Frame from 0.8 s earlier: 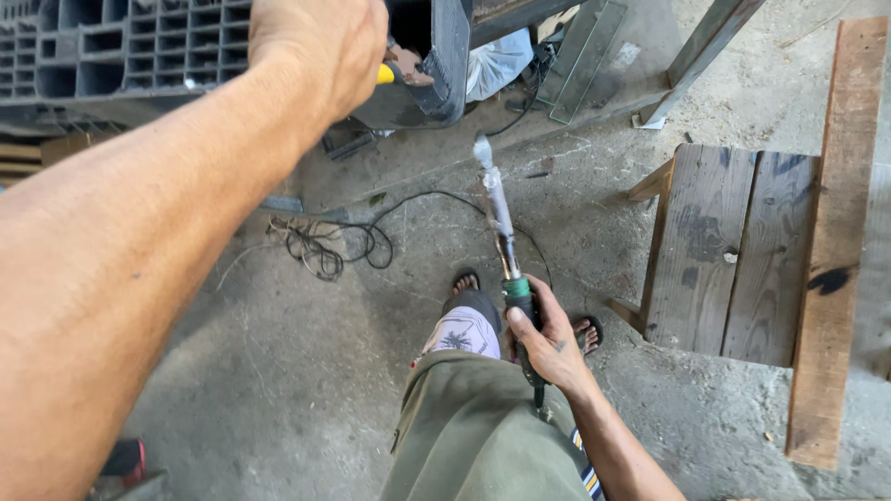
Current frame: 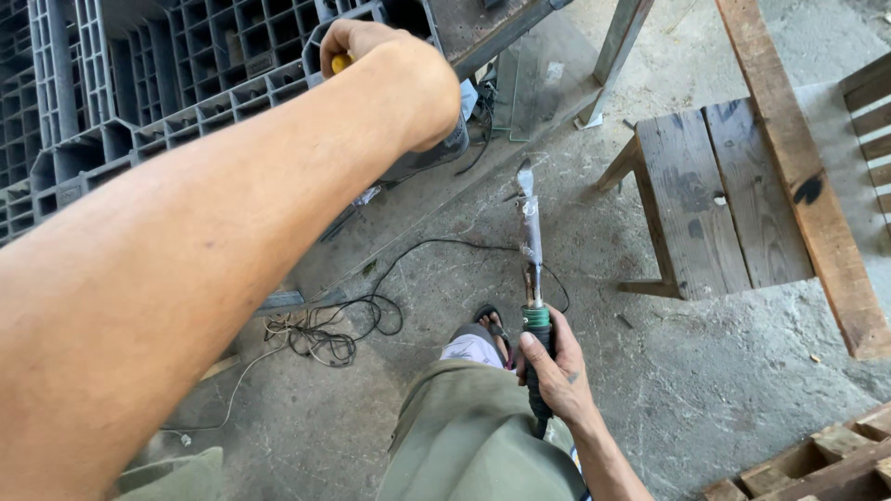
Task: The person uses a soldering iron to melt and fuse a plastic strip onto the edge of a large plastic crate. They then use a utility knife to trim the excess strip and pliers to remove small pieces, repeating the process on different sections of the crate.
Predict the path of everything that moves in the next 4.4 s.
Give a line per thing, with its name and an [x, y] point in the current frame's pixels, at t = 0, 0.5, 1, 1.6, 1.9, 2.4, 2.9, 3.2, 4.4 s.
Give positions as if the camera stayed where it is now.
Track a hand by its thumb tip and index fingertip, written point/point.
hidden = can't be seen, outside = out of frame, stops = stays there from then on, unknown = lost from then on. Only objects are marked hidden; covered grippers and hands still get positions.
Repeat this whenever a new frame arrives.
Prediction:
soldering iron with green and black handle: [533, 289] [528, 303] [542, 301] [516, 287] [520, 286] [501, 289] [489, 276] [486, 271] [482, 268]
yellow-handled pliers: [345, 64] hidden hidden [473, 112] [469, 112] [462, 113] [441, 114] stops
left hand: [390, 134]/[382, 116] [404, 124]/[402, 107] [414, 126]/[410, 111] [434, 108]/[438, 87] [479, 121]/[455, 92] [423, 123]/[411, 95] [395, 127]/[384, 104] stops
right hand: [522, 337]/[528, 306] [519, 348]/[527, 318] [531, 345]/[539, 314] [505, 340]/[529, 293] [515, 334]/[523, 294] [523, 305]/[476, 297] [514, 286]/[467, 289] [510, 279]/[463, 286] [502, 275]/[459, 286]

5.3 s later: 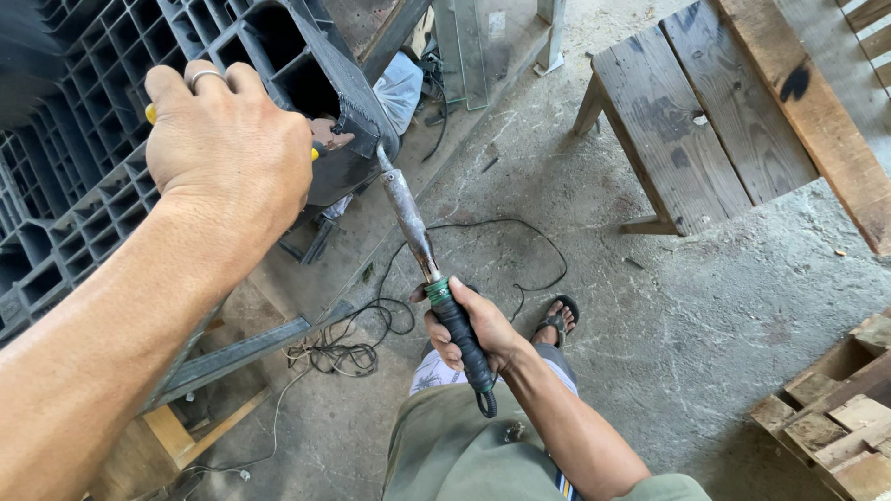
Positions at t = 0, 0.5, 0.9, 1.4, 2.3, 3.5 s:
soldering iron with green and black handle: [433, 274] [442, 271] [449, 265] [487, 266] [453, 272] [456, 267]
yellow-handled pliers: [315, 139] [299, 139] [299, 142] [295, 141] [294, 147] [318, 147]
left hand: [264, 174]/[244, 155] [257, 187]/[243, 168] [269, 176]/[247, 169] [258, 178]/[236, 172] [273, 180]/[233, 174] [281, 173]/[268, 157]
right hand: [454, 278]/[415, 301] [468, 269]/[437, 306] [475, 263]/[455, 302] [487, 319]/[496, 269] [461, 310]/[466, 265] [463, 311]/[470, 263]

